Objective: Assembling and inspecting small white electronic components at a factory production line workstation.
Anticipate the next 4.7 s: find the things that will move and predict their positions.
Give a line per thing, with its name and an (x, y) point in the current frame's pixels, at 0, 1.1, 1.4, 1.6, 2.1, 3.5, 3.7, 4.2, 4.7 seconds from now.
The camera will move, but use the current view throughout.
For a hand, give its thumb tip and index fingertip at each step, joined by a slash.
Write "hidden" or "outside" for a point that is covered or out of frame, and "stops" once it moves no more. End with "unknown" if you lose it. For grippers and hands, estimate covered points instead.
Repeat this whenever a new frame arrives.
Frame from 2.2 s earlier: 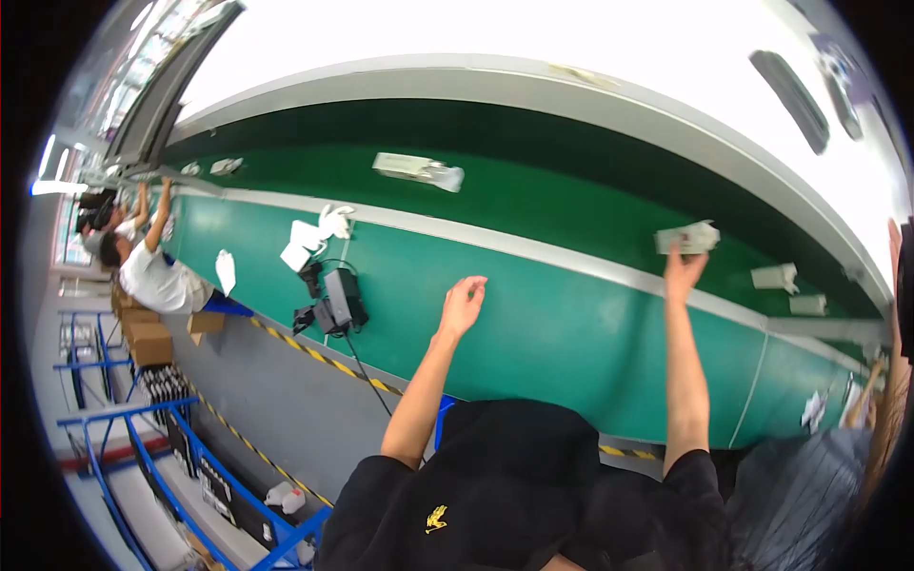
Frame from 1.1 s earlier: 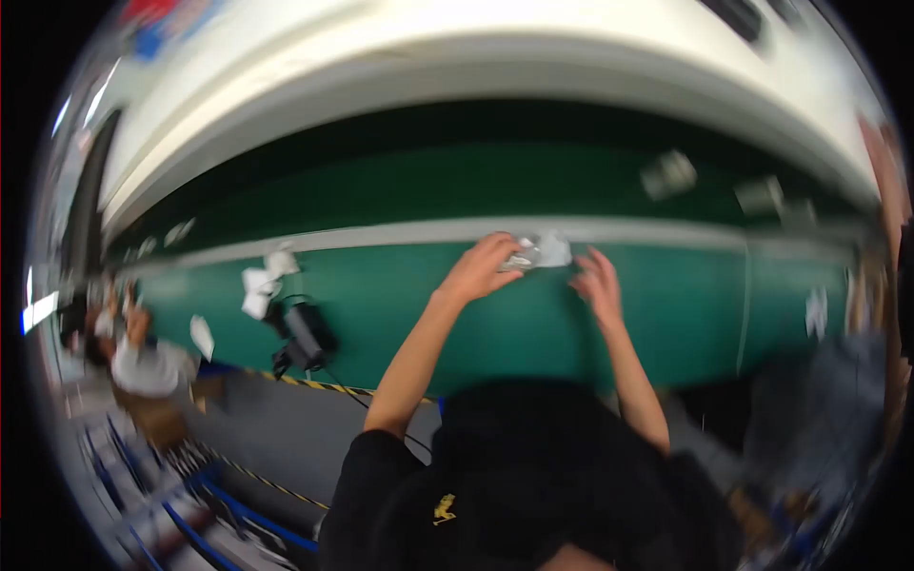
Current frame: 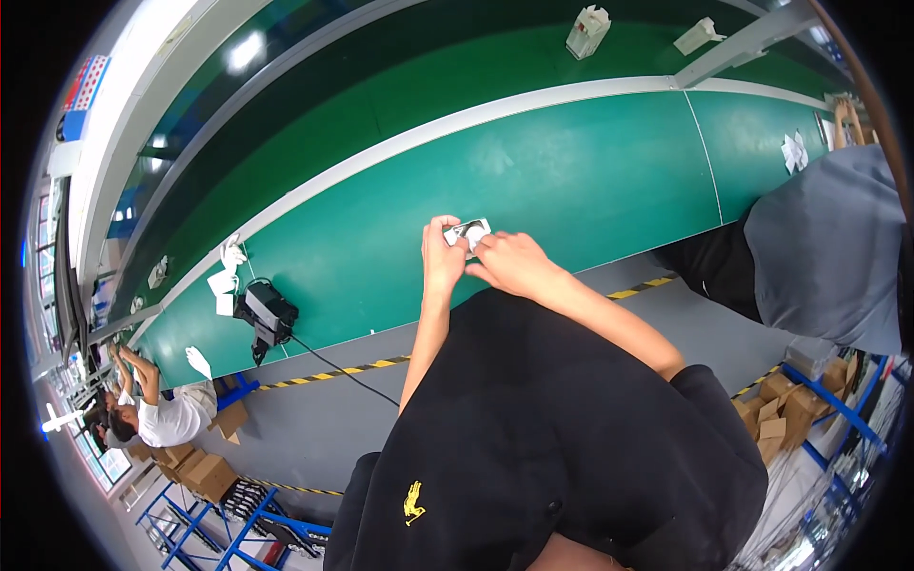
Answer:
small white carton with open flaps: (467, 233) (477, 236) (484, 235) (484, 240) (481, 241) (469, 60) (501, 51) stops
left hand: (458, 240)/(453, 221) (462, 240)/(456, 224) (469, 235)/(456, 222) (469, 239)/(453, 225) (439, 234)/(428, 214) (201, 463)/(194, 475) (184, 423)/(178, 447) unknown
right hand: (476, 266)/(485, 253) (479, 271)/(486, 248) (502, 243)/(499, 234) (491, 260)/(491, 243) (467, 250)/(468, 250) (480, 98)/(489, 84) (537, 176)/(544, 160) (545, 223)/(551, 213) (546, 221)/(552, 210)

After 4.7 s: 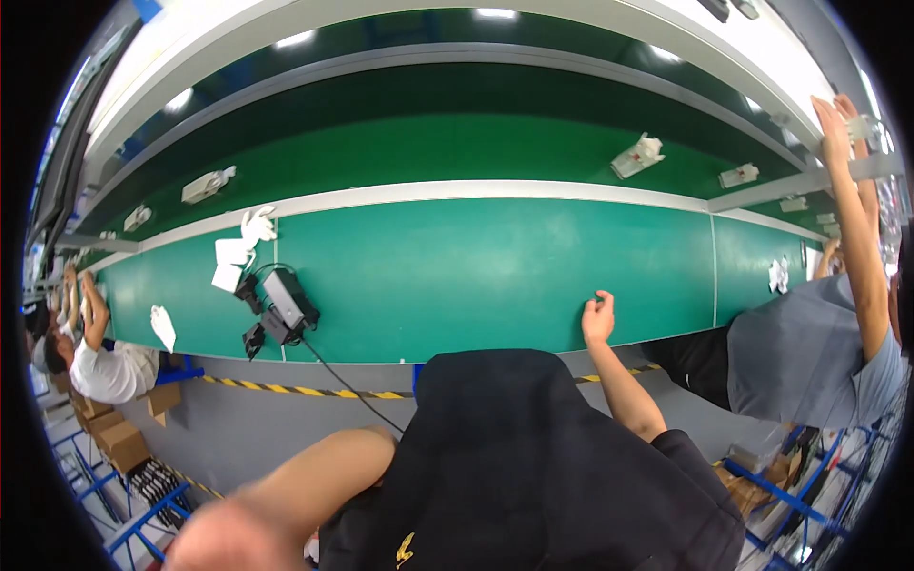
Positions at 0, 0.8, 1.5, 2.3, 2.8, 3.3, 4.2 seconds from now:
right hand: (592, 301)/(599, 293) (581, 298)/(581, 294) (545, 300)/(547, 295) (539, 301)/(541, 297) (546, 306)/(548, 303) (544, 308)/(545, 304) (551, 304)/(552, 301)

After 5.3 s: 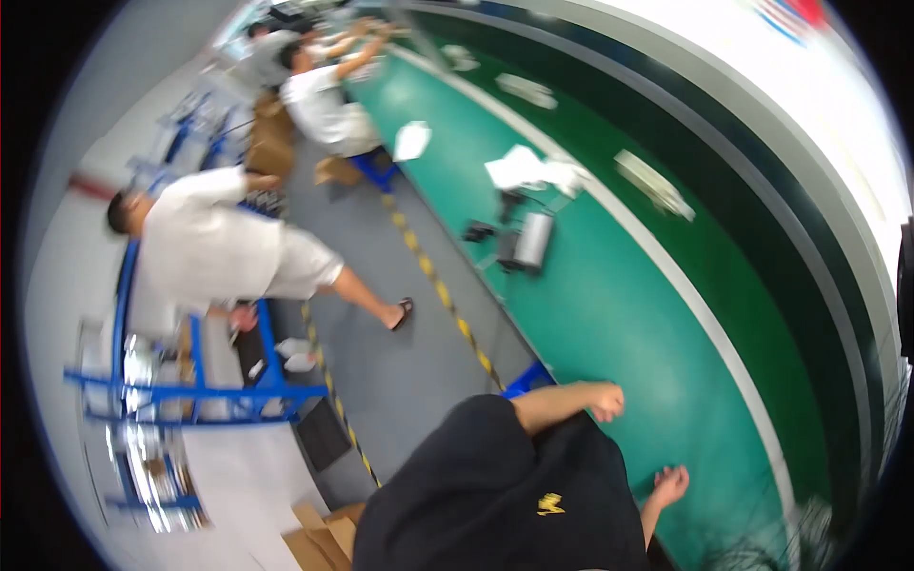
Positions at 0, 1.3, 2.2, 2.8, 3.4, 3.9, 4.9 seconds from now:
small white carton with open flaps: (653, 183) (653, 183) (637, 327) (636, 384) (633, 377) (634, 377) (630, 385)
left hand: (618, 410)/(616, 416) (602, 371)/(600, 378) (653, 371)/(680, 347) (631, 408)/(654, 381) (637, 389)/(642, 373) (633, 382)/(635, 372) (611, 379)/(625, 364)
right hand: (679, 471)/(679, 469) (701, 241)/(720, 232) (658, 383)/(674, 364) (651, 401)/(650, 395) (641, 394)/(644, 390) (638, 398)/(646, 393) (610, 402)/(614, 397)

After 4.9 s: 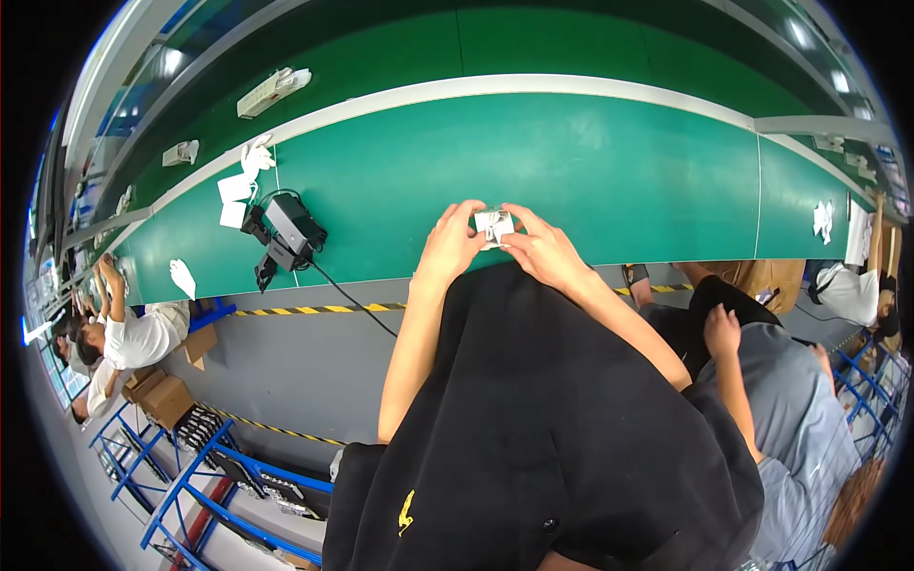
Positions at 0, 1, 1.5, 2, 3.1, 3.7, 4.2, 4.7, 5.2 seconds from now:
small white carton with open flaps: (493, 227) (484, 219) (466, 262) (459, 245) (497, 225) (506, 232) (505, 228) (505, 196) outside
left hand: (484, 231)/(478, 205) (475, 224)/(465, 202) (497, 215)/(490, 202) (502, 215)/(494, 201) (494, 234)/(488, 214) (492, 236)/(488, 210) (489, 238)/(489, 212) (499, 219)/(497, 190) (481, 219)/(479, 207)
right hand: (508, 249)/(505, 241) (503, 247)/(503, 238) (521, 228)/(514, 219) (519, 201)/(524, 194) (500, 262)/(514, 246) (523, 280)/(539, 273) (500, 269)/(510, 249) (519, 221)/(519, 190) (591, 52)/(617, 42)

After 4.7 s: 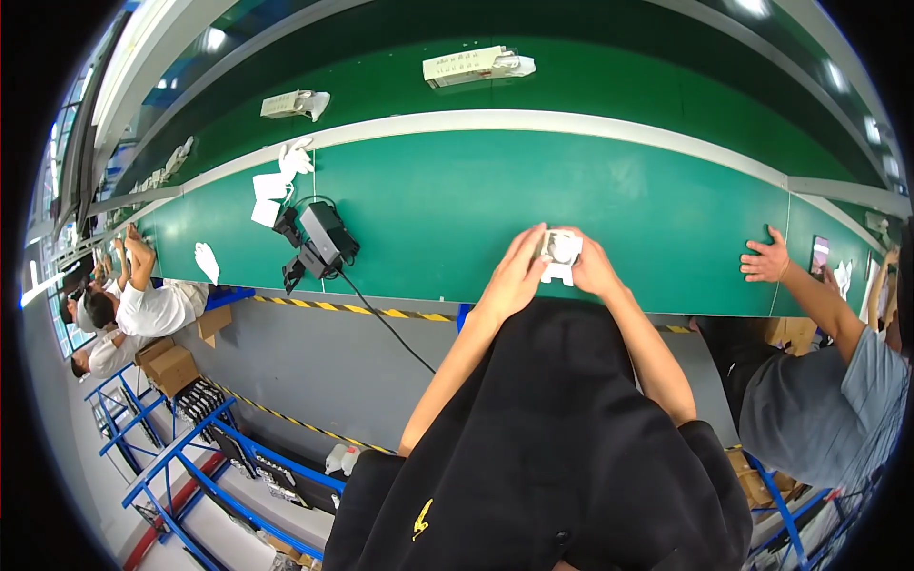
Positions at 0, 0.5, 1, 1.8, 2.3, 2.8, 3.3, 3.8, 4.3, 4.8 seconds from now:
small white carton with open flaps: (560, 253) (673, 80) (813, 158) stops
small white carton with open flaps: (476, 66) (476, 66) (517, 66) (547, 225) (531, 249) (524, 249) (525, 247) (521, 252) (526, 256) (529, 248)
left hand: (540, 257)/(541, 229) (521, 252)/(520, 240) (509, 83)/(516, 49) (545, 248)/(529, 210) (519, 248)/(517, 230) (526, 246)/(522, 227) (532, 239)/(525, 222) (535, 239)/(526, 223) (536, 244)/(524, 228) (536, 235)/(524, 221)
right hand: (558, 260)/(561, 229) (646, 98)/(671, 90) (626, 237)/(635, 221) (565, 240)/(561, 232) (557, 254)/(551, 246) (540, 269)/(537, 253) (534, 283)/(535, 263) (528, 287)/(524, 266) (536, 288)/(534, 258) (542, 278)/(535, 249)

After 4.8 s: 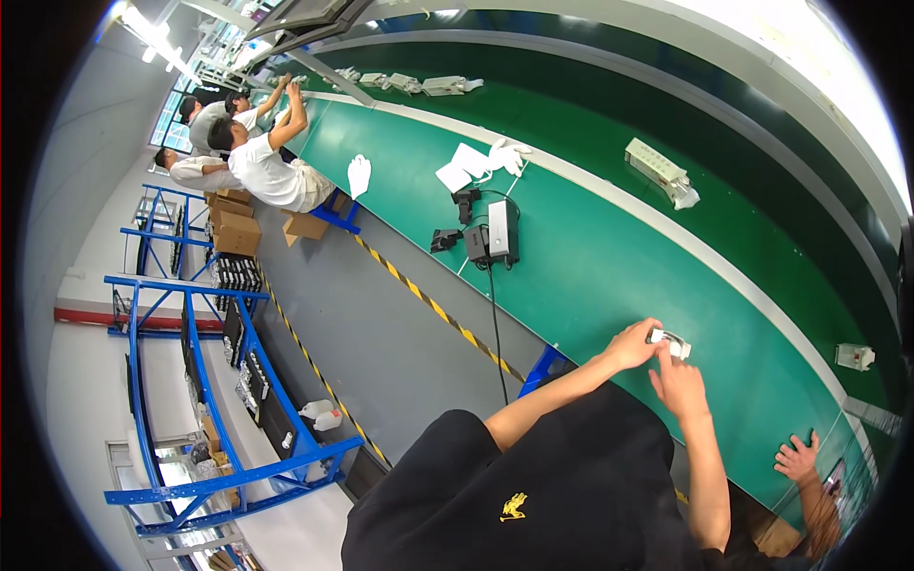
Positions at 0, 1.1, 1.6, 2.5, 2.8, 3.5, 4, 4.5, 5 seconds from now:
small white carton with open flaps: (670, 344) (710, 355) (720, 367) (834, 298) stops
small white carton with open flaps: (661, 173) (661, 173) (661, 173) (661, 173) (694, 220) (617, 357) (611, 360) (625, 356) (627, 359)
left hand: (662, 342)/(656, 327) (659, 344)/(655, 333) (661, 343)/(660, 331) (672, 293)/(682, 277) (727, 233)/(750, 215) (646, 367)/(651, 331) (639, 351)/(645, 335) (646, 345)/(651, 329) (653, 351)/(659, 334)
right hand: (651, 377)/(661, 350) (658, 381)/(665, 365) (659, 373)/(682, 352) (783, 315)/(801, 326) (710, 390)/(724, 386) (675, 354)/(676, 341) (657, 372)/(665, 357) (662, 368)/(669, 355) (670, 373)/(672, 368)

